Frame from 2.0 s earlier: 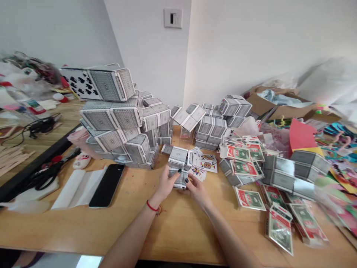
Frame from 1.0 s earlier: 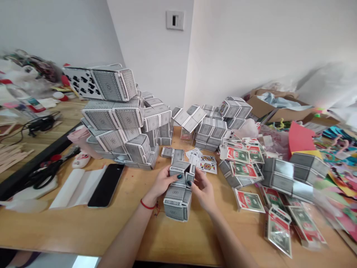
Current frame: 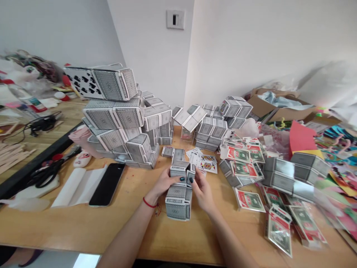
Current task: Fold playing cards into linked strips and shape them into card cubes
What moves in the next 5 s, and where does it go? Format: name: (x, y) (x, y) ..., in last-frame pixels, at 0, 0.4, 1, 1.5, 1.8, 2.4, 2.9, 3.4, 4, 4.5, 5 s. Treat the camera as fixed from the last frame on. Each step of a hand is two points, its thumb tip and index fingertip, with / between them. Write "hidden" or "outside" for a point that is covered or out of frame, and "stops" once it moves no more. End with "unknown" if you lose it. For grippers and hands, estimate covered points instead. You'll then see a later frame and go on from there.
L-shaped playing-card cube assembly: (180, 191) (180, 192) (180, 192) (181, 192) (179, 192) (179, 193) (178, 193) (180, 186) (184, 176) (183, 170) (183, 169)
left hand: (184, 179)/(183, 169) (186, 184)/(186, 175) (184, 183)/(185, 173) (186, 183)/(187, 175) (184, 183)/(186, 175) (184, 183)/(186, 173) (182, 182)/(186, 173) (182, 176)/(182, 169) (181, 177)/(177, 159) (182, 179)/(175, 158) (182, 180)/(174, 158)
right hand: (192, 180)/(193, 166) (192, 180)/(193, 165) (192, 180)/(192, 166) (193, 180)/(193, 166) (193, 180)/(193, 166) (192, 180)/(190, 168) (191, 180)/(188, 172) (192, 182)/(199, 166) stops

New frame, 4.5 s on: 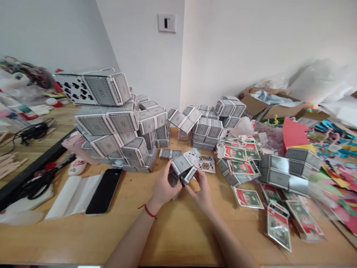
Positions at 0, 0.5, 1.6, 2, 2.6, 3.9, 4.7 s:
L-shaped playing-card cube assembly: (181, 172) (181, 171) (182, 174) (182, 174) (184, 174) (183, 177) (188, 180)
left hand: (180, 182)/(172, 161) (181, 183)/(172, 161) (185, 184)/(175, 164) (184, 184)/(176, 165) (184, 184)/(177, 166) (177, 180)/(169, 159) (182, 186)/(175, 168)
right hand: (186, 187)/(195, 169) (186, 187)/(195, 169) (188, 187)/(194, 172) (187, 186)/(195, 173) (189, 184)/(195, 167) (198, 185)/(196, 167) (199, 186)/(200, 166)

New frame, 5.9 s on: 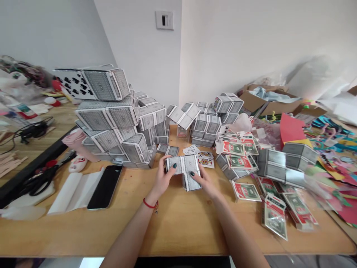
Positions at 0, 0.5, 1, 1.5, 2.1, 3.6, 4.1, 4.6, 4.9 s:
L-shaped playing-card cube assembly: (185, 170) (183, 163) (184, 163) (182, 167) (182, 166) (189, 170) (193, 179) (183, 176) (177, 180)
left hand: (175, 168)/(171, 158) (179, 171)/(167, 158) (180, 170)/(171, 159) (187, 175)/(185, 163) (189, 177)/(185, 167) (179, 171)/(180, 167) (181, 172)/(185, 173) (172, 167)/(175, 161) (164, 161)/(166, 160)
right hand: (193, 175)/(192, 161) (196, 171)/(197, 159) (200, 167)/(197, 160) (189, 177)/(187, 167) (191, 173)/(187, 169) (193, 171)/(199, 158) (201, 168)/(203, 162) (182, 197)/(187, 181) (200, 179)/(196, 175)

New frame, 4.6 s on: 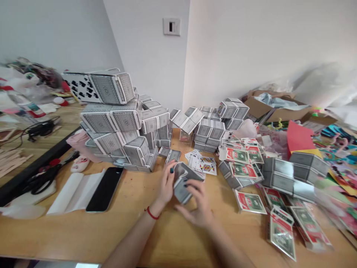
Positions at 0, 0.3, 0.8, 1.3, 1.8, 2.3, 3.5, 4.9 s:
L-shaped playing-card cube assembly: (185, 182) (178, 186) (192, 197) (188, 211) (188, 211) (188, 211) (186, 163) (185, 162)
folded playing-card strip: (170, 155) (170, 155) (170, 155) (170, 158) (196, 174) (205, 170) (199, 151) (194, 154)
left hand: (174, 173)/(177, 166) (165, 165)/(168, 165) (182, 186)/(188, 188) (178, 174)/(179, 173) (194, 186)/(200, 187) (190, 184)/(194, 176) (180, 144)/(183, 141) (180, 145)/(179, 149)
right hand: (183, 205)/(188, 189) (202, 186)/(198, 182) (209, 176)/(203, 169) (208, 174)/(206, 169) (212, 169)/(199, 169) (225, 169)/(215, 163) (204, 153)/(206, 141) (194, 153)/(192, 143)

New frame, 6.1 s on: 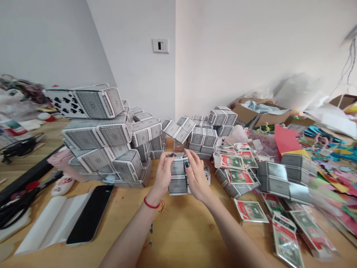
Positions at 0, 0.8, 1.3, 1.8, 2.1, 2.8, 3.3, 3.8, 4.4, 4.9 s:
L-shaped playing-card cube assembly: (178, 176) (177, 173) (177, 172) (184, 173) (193, 159) (181, 151) (172, 151) (174, 152) stops
folded playing-card strip: (186, 164) (188, 172) (187, 170) (193, 165) (194, 162) (196, 154) (195, 152) (193, 155) stops
left hand: (173, 157)/(174, 158) (170, 161)/(173, 158) (170, 162)/(173, 158) (177, 160)/(180, 161) (179, 159)/(180, 160) (181, 162)/(176, 150) (178, 160)/(180, 154) (180, 161)/(180, 155) stops
right hand: (189, 166)/(186, 150) (187, 168)/(187, 153) (186, 170)/(188, 156) (190, 174)/(191, 155) (191, 180)/(180, 164) (189, 165)/(187, 157) (191, 165)/(189, 157) (191, 167)/(189, 157) (191, 167)/(189, 158) (191, 169)/(190, 159)

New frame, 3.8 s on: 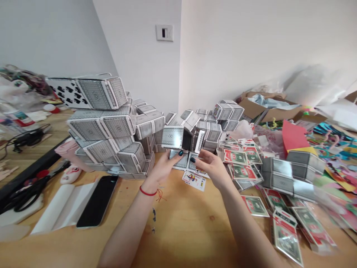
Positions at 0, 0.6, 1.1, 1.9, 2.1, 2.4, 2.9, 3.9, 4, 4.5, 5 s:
left hand: (183, 154)/(183, 149) (184, 155)/(184, 151) (183, 157)/(184, 151) (184, 159)/(183, 152) (184, 159)/(184, 153) (185, 158)/(185, 152) (183, 156)/(183, 151) (175, 153)/(180, 150) (175, 153)/(181, 148) (179, 155)/(183, 147) (180, 156)/(185, 147)
right hand: (194, 160)/(192, 151) (194, 161)/(192, 152) (194, 163)/(193, 153) (192, 165)/(192, 154) (192, 166)/(192, 155) (191, 163)/(193, 156) (192, 159)/(190, 152) (193, 163)/(196, 141) stops

